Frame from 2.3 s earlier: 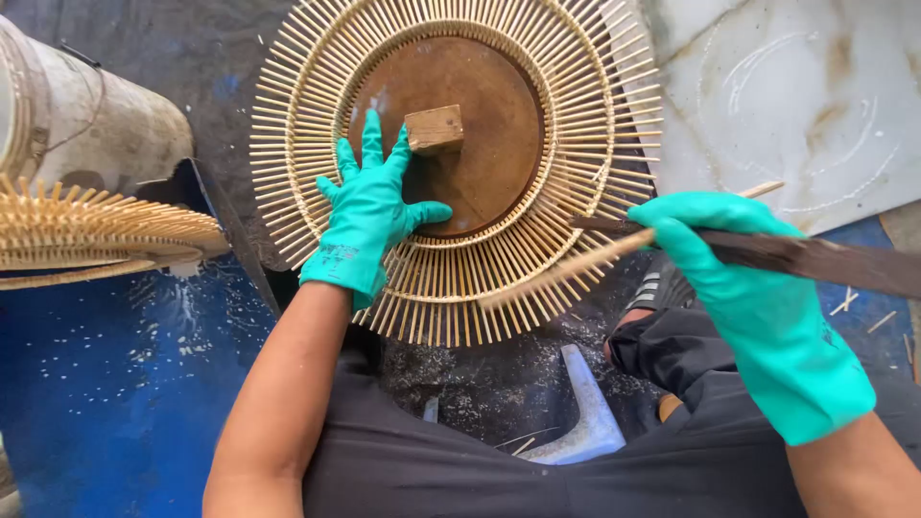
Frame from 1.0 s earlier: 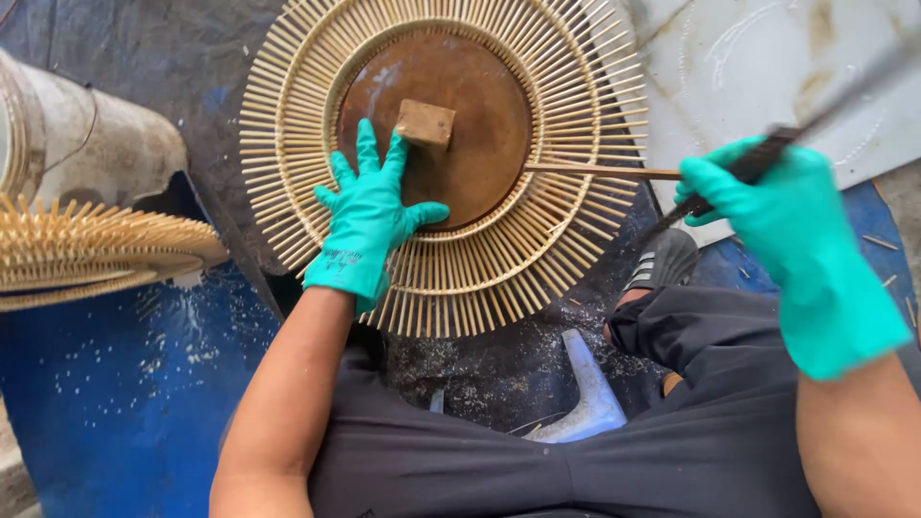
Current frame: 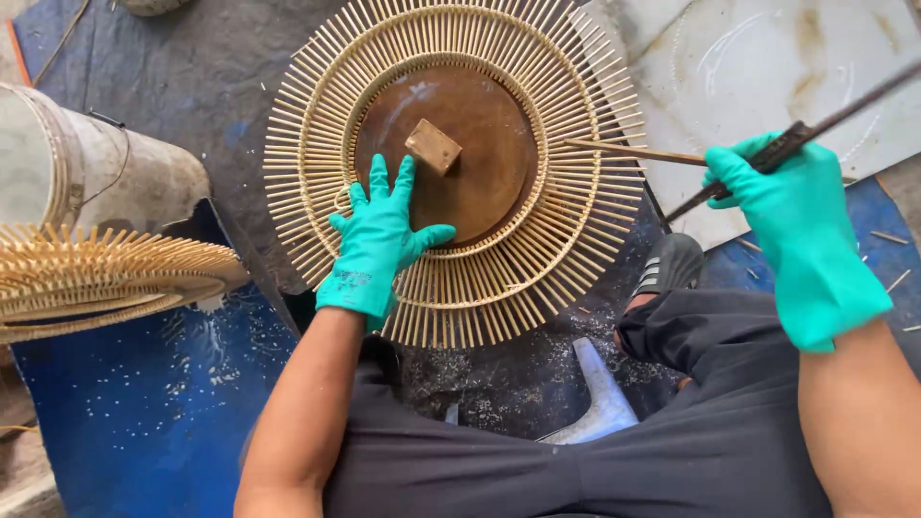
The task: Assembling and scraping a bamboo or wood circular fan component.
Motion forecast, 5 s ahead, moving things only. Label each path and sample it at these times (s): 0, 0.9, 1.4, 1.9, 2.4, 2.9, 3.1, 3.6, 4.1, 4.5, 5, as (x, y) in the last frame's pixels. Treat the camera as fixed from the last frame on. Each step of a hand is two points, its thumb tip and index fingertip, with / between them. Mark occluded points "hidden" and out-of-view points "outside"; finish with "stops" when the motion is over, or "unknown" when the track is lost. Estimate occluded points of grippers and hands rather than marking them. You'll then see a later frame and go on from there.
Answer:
brown turntable disc with wooden block: (446, 155) (448, 156) (444, 154) (450, 162) (448, 162) (448, 165) (448, 167) (449, 163) (445, 170) (443, 175) (435, 174)
long dark metal knife: (792, 141) (736, 151) (746, 194) (759, 208) (762, 139) (724, 151) (768, 133) (768, 176) (761, 176) (754, 192) (769, 131)
thin bamboo stick: (698, 160) (680, 186) (631, 198) (632, 205) (687, 173) (670, 184) (684, 174) (633, 195) (631, 182) (626, 196) (680, 167)
left hand: (454, 238)/(407, 157) (443, 240)/(414, 152) (453, 240)/(414, 156) (444, 247)/(418, 160) (460, 240)/(419, 155) (456, 244)/(420, 157) (451, 244)/(420, 156) (439, 244)/(421, 150) (438, 238)/(417, 161) (435, 244)/(416, 162) (444, 239)/(405, 158)
right hand: (712, 152)/(715, 163) (679, 181)/(692, 192) (654, 181)/(643, 175) (661, 194)/(656, 188) (693, 169)/(697, 177) (671, 177)/(679, 186) (692, 165)/(696, 171) (645, 191)/(646, 194) (643, 181)/(639, 177) (647, 181)/(641, 181) (691, 160)/(695, 170)

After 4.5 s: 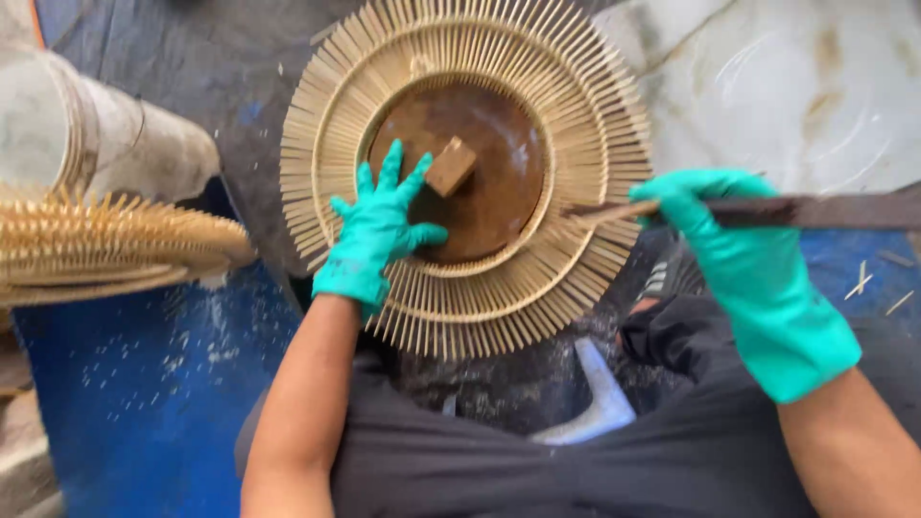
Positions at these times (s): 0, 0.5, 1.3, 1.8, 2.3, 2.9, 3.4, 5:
brown turntable disc with wooden block: (455, 174) (446, 173) (446, 171) (440, 166) (440, 162) (443, 172) (437, 168) (453, 183)
long dark metal knife: (770, 211) (783, 149) (722, 157) (730, 184) (740, 216) (753, 194) (725, 142) hidden
thin bamboo stick: (640, 207) (692, 179) (666, 192) (682, 163) (611, 219) (640, 210) (662, 180) hidden
left hand: (442, 243)/(428, 159) (453, 238)/(417, 155) (450, 240)/(420, 154) (449, 236)/(403, 153) (447, 235)/(405, 150) (441, 242)/(413, 160) (449, 234)/(404, 151) (359, 217)/(333, 197)
right hand: (664, 194)/(657, 193) (704, 172)/(706, 183) (668, 186)/(677, 197) (715, 168)/(696, 169) (625, 210)/(625, 203) (644, 209)/(640, 207) (666, 172)/(672, 185) (606, 49)/(624, 61)

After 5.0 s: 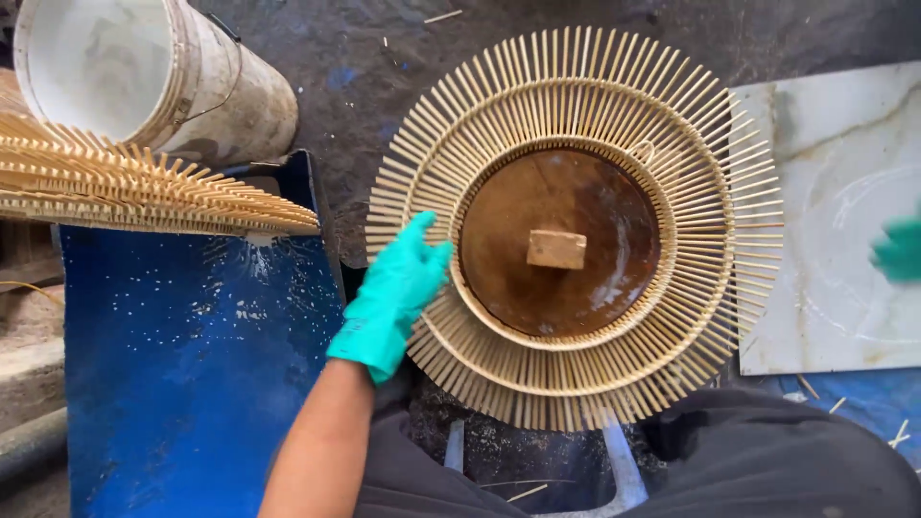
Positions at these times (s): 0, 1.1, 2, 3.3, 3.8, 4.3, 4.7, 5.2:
round bamboo spoked frame: (570, 233) (561, 219) (564, 212) (560, 212) (559, 207) (558, 213) (532, 243) (543, 275)
brown turntable disc with wooden block: (558, 243) (555, 226) (562, 225) (560, 215) (552, 208) (548, 214) (540, 214) (500, 256)
left hand: (450, 251)/(424, 216) (410, 239)/(398, 217) (495, 182)/(467, 140) (453, 184)/(453, 153) (415, 163)/(415, 145) (384, 169)/(355, 145) (345, 230)/(360, 235) (336, 281)/(367, 232)
right hand: (793, 170)/(800, 183) (800, 119)/(804, 121) (538, 122)/(580, 117) (673, 130)/(692, 156) (862, 186)/(852, 213) (878, 196)/(879, 211) (500, 442)/(512, 354) (795, 444)/(792, 431)

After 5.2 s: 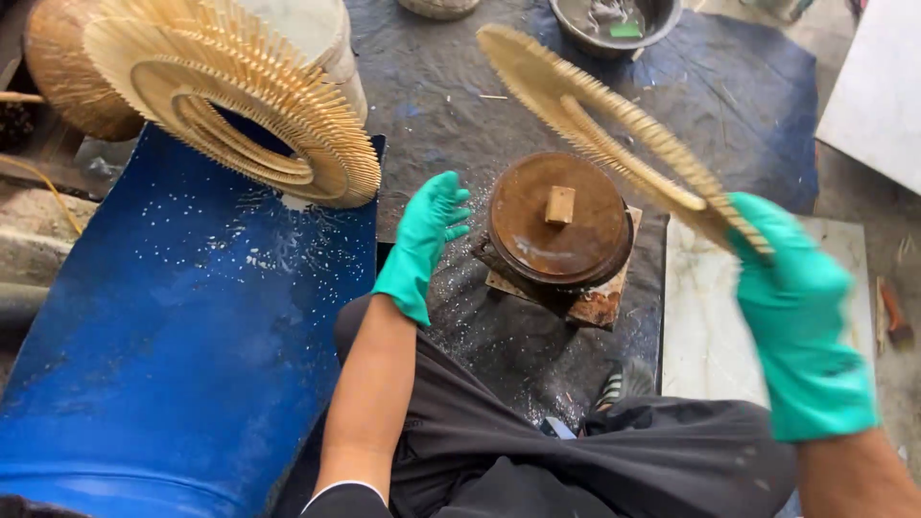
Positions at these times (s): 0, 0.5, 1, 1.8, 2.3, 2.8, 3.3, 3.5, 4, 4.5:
round bamboo spoked frame: (626, 144) (642, 89) (536, 204) (547, 198) (547, 181) (549, 212) (549, 195) (558, 177) (552, 204) (546, 211)
brown turntable disc with wooden block: (558, 216) (558, 216) (558, 216) (548, 182) (550, 162) (555, 200) (559, 179) (568, 164) (563, 190) (551, 198)
left hand: (451, 174)/(456, 170) (396, 136)/(427, 135) (398, 194)/(403, 208) (457, 211)/(415, 166) (512, 239)/(490, 165) (484, 242)/(509, 162) (518, 260)/(497, 185) (511, 242)/(498, 162) (519, 257)/(498, 180) (515, 265)/(495, 194)

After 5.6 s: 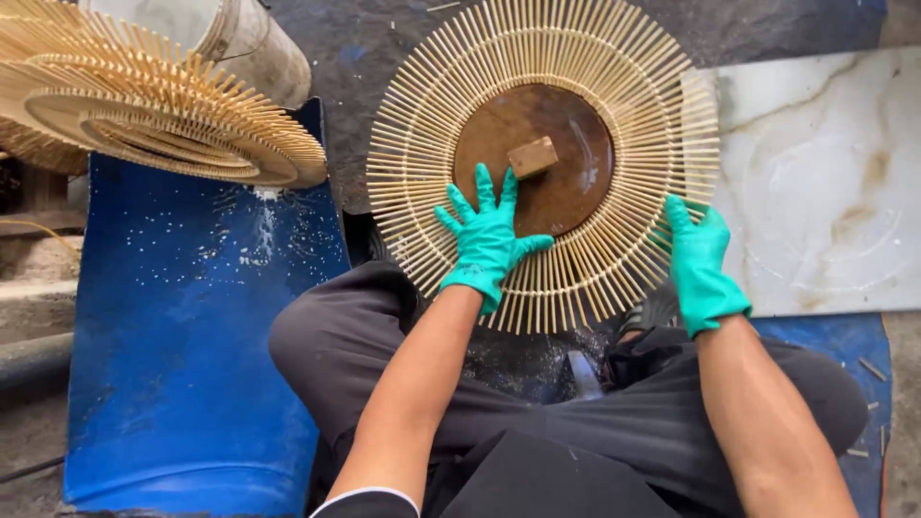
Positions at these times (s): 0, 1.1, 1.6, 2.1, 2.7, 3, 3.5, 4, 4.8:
round bamboo spoked frame: (541, 161) (579, 120) (552, 138) (521, 126) (516, 120) (519, 117) (527, 123) (508, 132) (523, 128)
brown turntable disc with wooden block: (532, 161) (568, 118) (540, 130) (516, 121) (510, 116) (514, 112) (521, 117) (504, 124) (519, 122)
long dark metal knife: hidden (743, 342) (778, 418) (915, 498) (670, 303) (684, 295) (693, 291) (670, 296) (685, 295)
thin bamboo stick: hidden (713, 373) (706, 432) hidden hidden hidden hidden hidden hidden
left hand: (554, 246)/(510, 172) (569, 208)/(527, 145) (545, 216)/(504, 144) (557, 201)/(506, 141) (546, 198)/(498, 136) (549, 198)/(503, 132) (545, 204)/(506, 133) (559, 194)/(492, 137) (557, 207)/(502, 127)
right hand: (678, 203)/(680, 202) (708, 345)/(712, 363) (766, 418)/(755, 415) (890, 381)/(887, 345) (682, 274)/(692, 247) (691, 270)/(699, 247) (694, 261)/(700, 238) (672, 269)/(677, 247) (682, 268)/(693, 244)

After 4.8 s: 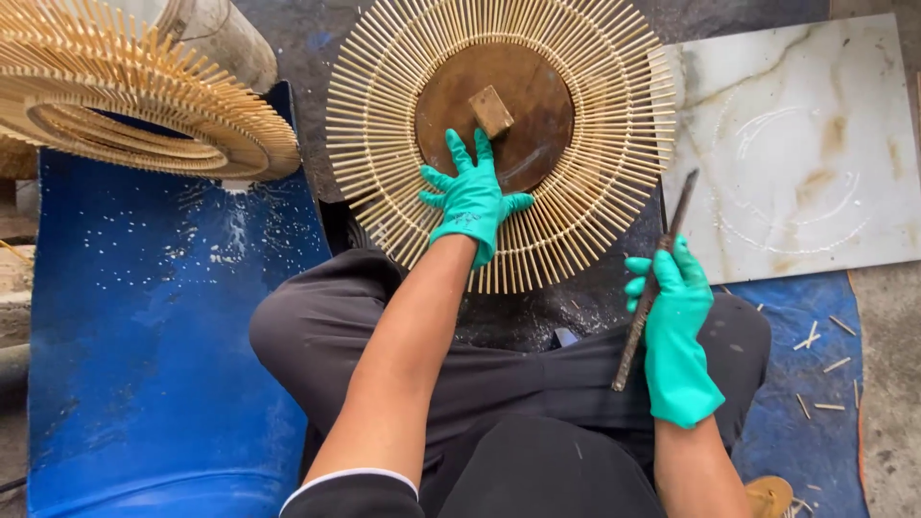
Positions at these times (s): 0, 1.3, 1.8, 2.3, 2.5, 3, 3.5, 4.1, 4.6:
round bamboo spoked frame: (498, 125) (494, 121) (492, 114) (496, 123) (497, 122) (497, 123) (499, 118) (488, 108) (498, 115)
long dark metal knife: (656, 278) (644, 275) (645, 272) (661, 273) (662, 270) (657, 265) (661, 265) (645, 260) (663, 268)
left hand: (534, 201)/(476, 125) (537, 186)/(466, 122) (532, 194)/(464, 119) (526, 199)/(467, 119) (524, 200)/(467, 118) (521, 204)/(468, 119) (516, 207)/(473, 117) (532, 186)/(460, 116) (527, 193)/(467, 114)
right hand: (652, 253)/(660, 230) (644, 250)/(654, 229) (652, 248)/(659, 228) (663, 246)/(669, 225) (665, 242)/(669, 223) (661, 239)/(663, 220) (666, 243)/(674, 219) (656, 240)/(661, 219) (669, 242)/(672, 223)

